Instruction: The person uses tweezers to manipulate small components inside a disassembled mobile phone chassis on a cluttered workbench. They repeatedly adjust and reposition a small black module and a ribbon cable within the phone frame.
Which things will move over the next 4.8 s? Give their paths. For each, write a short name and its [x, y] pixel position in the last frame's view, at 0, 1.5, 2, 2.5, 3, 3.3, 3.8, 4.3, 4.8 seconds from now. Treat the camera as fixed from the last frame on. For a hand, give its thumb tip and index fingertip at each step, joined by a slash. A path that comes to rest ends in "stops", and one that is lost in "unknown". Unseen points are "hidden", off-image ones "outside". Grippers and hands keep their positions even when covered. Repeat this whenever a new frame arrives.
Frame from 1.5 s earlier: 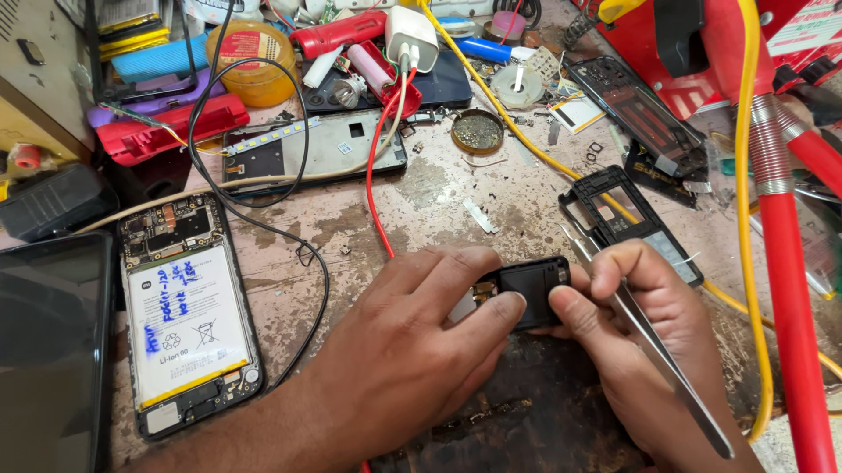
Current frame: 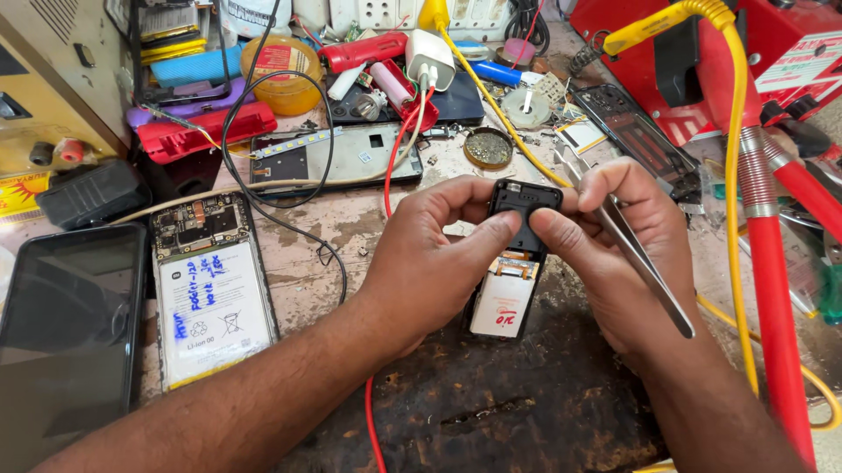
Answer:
metal tweezers: [629, 244] [638, 247] [650, 243] [650, 245] [676, 236] [661, 240] [663, 255] [651, 259] [671, 239]
small black phone chassis with white panel: [513, 263] [527, 268] [530, 259] [540, 263] [536, 252] [525, 249] [511, 257] [517, 259] [553, 258]
small black plastic module: [524, 221] [538, 231] [543, 222] [556, 223] [547, 208] [537, 203] [519, 212] [531, 213] [560, 206]
left hand: [514, 224]/[523, 211] [515, 228]/[525, 210] [524, 234]/[534, 188] [521, 244]/[547, 185] [514, 225]/[535, 180] [513, 225]/[537, 181] [520, 212]/[533, 190] [526, 228]/[537, 206] [528, 233]/[578, 198]
right hand: [542, 221]/[583, 203] [549, 230]/[598, 218] [559, 219]/[609, 216] [558, 230]/[612, 207] [604, 195]/[629, 189] [573, 221]/[620, 193] [580, 225]/[609, 215] [560, 242]/[609, 217] [581, 227]/[629, 197]

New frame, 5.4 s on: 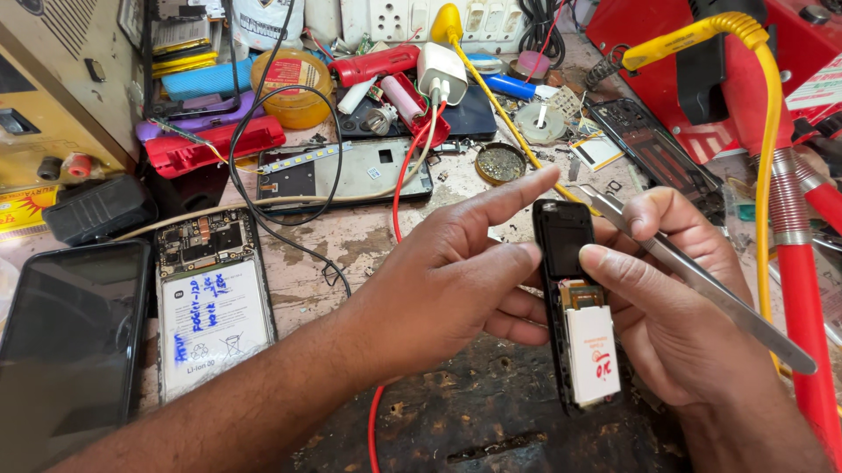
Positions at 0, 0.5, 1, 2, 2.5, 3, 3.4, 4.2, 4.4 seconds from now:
metal tweezers: [695, 276] [670, 276] [663, 317] [641, 309] [644, 298] [641, 288] [647, 289] [662, 284] [664, 281]
small black phone chassis with white panel: [576, 305] [577, 325] [507, 267] [511, 282] [523, 278] [525, 276] [524, 277] [532, 280] [533, 279]
small black plastic module: [564, 242] [540, 258] [475, 227] [490, 233] [495, 229] [494, 225] [496, 225] [508, 221] [507, 220]
left hand: [536, 252]/[560, 177] [528, 254]/[557, 230] [459, 219]/[483, 219] [472, 216]/[495, 205] [475, 208]/[508, 199] [475, 211]/[511, 198] [472, 226]/[511, 202] [481, 235]/[521, 198] [479, 234]/[520, 194]
right hand: [599, 255]/[635, 225] [577, 253]/[589, 226] [571, 281]/[589, 239] [542, 296]/[553, 259] [556, 288]/[563, 256] [569, 279]/[576, 252] [572, 285]/[578, 258] [613, 271]/[630, 264] [612, 268]/[626, 263]

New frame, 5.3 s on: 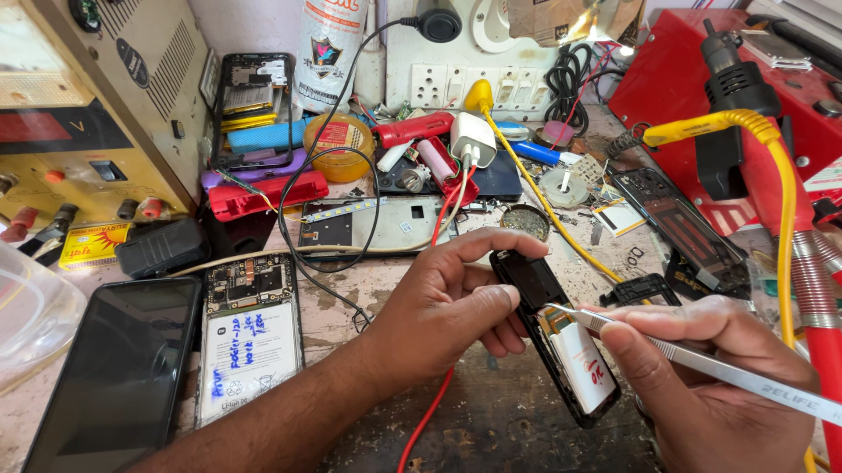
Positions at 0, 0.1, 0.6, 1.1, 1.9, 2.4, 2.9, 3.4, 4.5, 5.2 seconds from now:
metal tweezers: [695, 361] [697, 359] [646, 348] [622, 338] [679, 316] [755, 332] [676, 381] [657, 343] [695, 394] [701, 400]
small black phone chassis with white panel: [555, 335] [555, 336] [558, 362] [547, 374] [549, 373] [551, 368] [543, 374] [547, 369] [535, 364] [533, 360]
small black plastic module: [531, 280] [532, 280] [548, 306] [549, 320] [579, 329] [552, 318] [571, 328] [574, 324] [565, 316] [564, 313]
left hand: [511, 296]/[540, 254] [511, 297]/[540, 253] [518, 320]/[558, 269] [527, 329]/[561, 300] [518, 334]/[562, 302] [516, 326]/[555, 310] [524, 324]/[550, 309] [535, 355]/[554, 315] [528, 337]/[546, 308] [524, 336]/[532, 291]
right hand: [617, 333]/[636, 331] [623, 324]/[639, 327] [568, 345]/[584, 307] [548, 361]/[574, 324] [612, 326]/[645, 299] [696, 311]/[687, 259] [579, 348]/[611, 309] [587, 325]/[607, 293] [617, 358]/[636, 356] [613, 367]/[631, 355]

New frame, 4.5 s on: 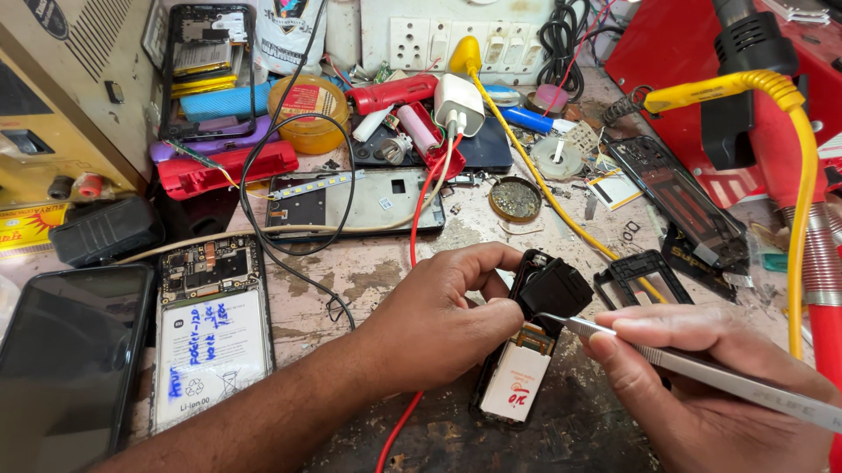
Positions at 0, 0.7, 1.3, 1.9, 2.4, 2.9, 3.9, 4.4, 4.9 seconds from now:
metal tweezers: [691, 371] [697, 376] [694, 384] [691, 390] [687, 380] [683, 383] [679, 378] stops
small black phone chassis with white panel: [524, 342] [522, 337] [523, 326] stops
small black plastic module: [555, 290] [554, 287] [548, 276] [551, 274] [551, 274] [546, 277] [542, 271] stops
left hand: [517, 314]/[536, 283] [512, 313]/[521, 264] [508, 305]/[521, 261] [508, 303]/[528, 266] [505, 305]/[532, 278] [504, 302]/[522, 293] [504, 295]/[520, 283] [505, 292]/[516, 276] [504, 293]/[518, 276]
right hand: [610, 333]/[630, 331] [606, 343]/[625, 330] [602, 344]/[630, 328] [586, 340]/[614, 323] [584, 339]/[604, 325] stops

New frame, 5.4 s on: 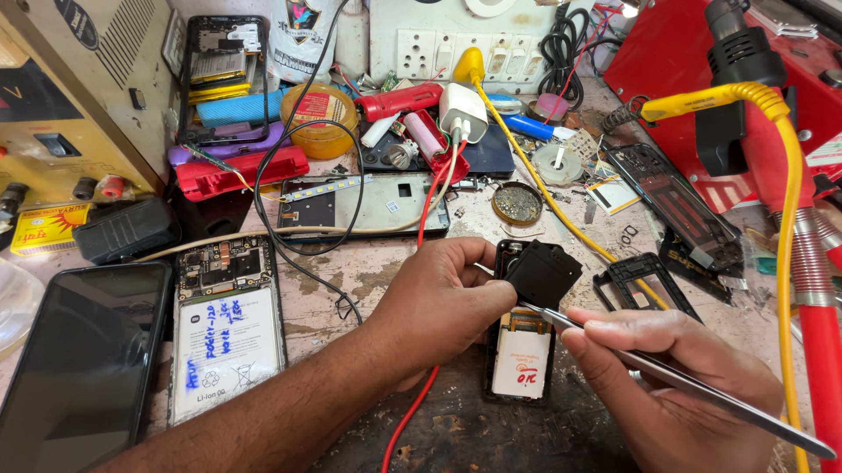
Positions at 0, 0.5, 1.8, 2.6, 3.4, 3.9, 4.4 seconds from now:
metal tweezers: [678, 378] [677, 372] [676, 347] [679, 357] [681, 353] [677, 361] [677, 359]
left hand: [510, 297]/[521, 278] [509, 296]/[522, 281] [512, 294]/[523, 280] [514, 300]/[528, 297] [514, 298]/[530, 297] [511, 296]/[534, 294] [512, 295]/[542, 291]
right hand: [579, 340]/[592, 328] [583, 340]/[602, 329] [604, 336]/[618, 318] [577, 334]/[583, 314] [580, 336]/[586, 316] [578, 340]/[582, 321] [577, 339]/[589, 311]

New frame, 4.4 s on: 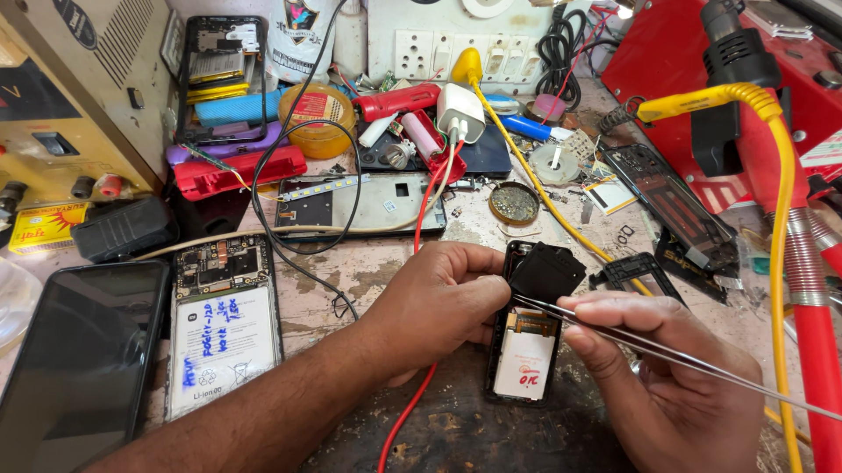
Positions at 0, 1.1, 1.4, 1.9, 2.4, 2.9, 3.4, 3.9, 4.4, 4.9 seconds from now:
metal tweezers: [674, 356] [669, 368] [667, 368] [674, 362] [667, 370] [666, 383] [668, 379] [669, 385] stops

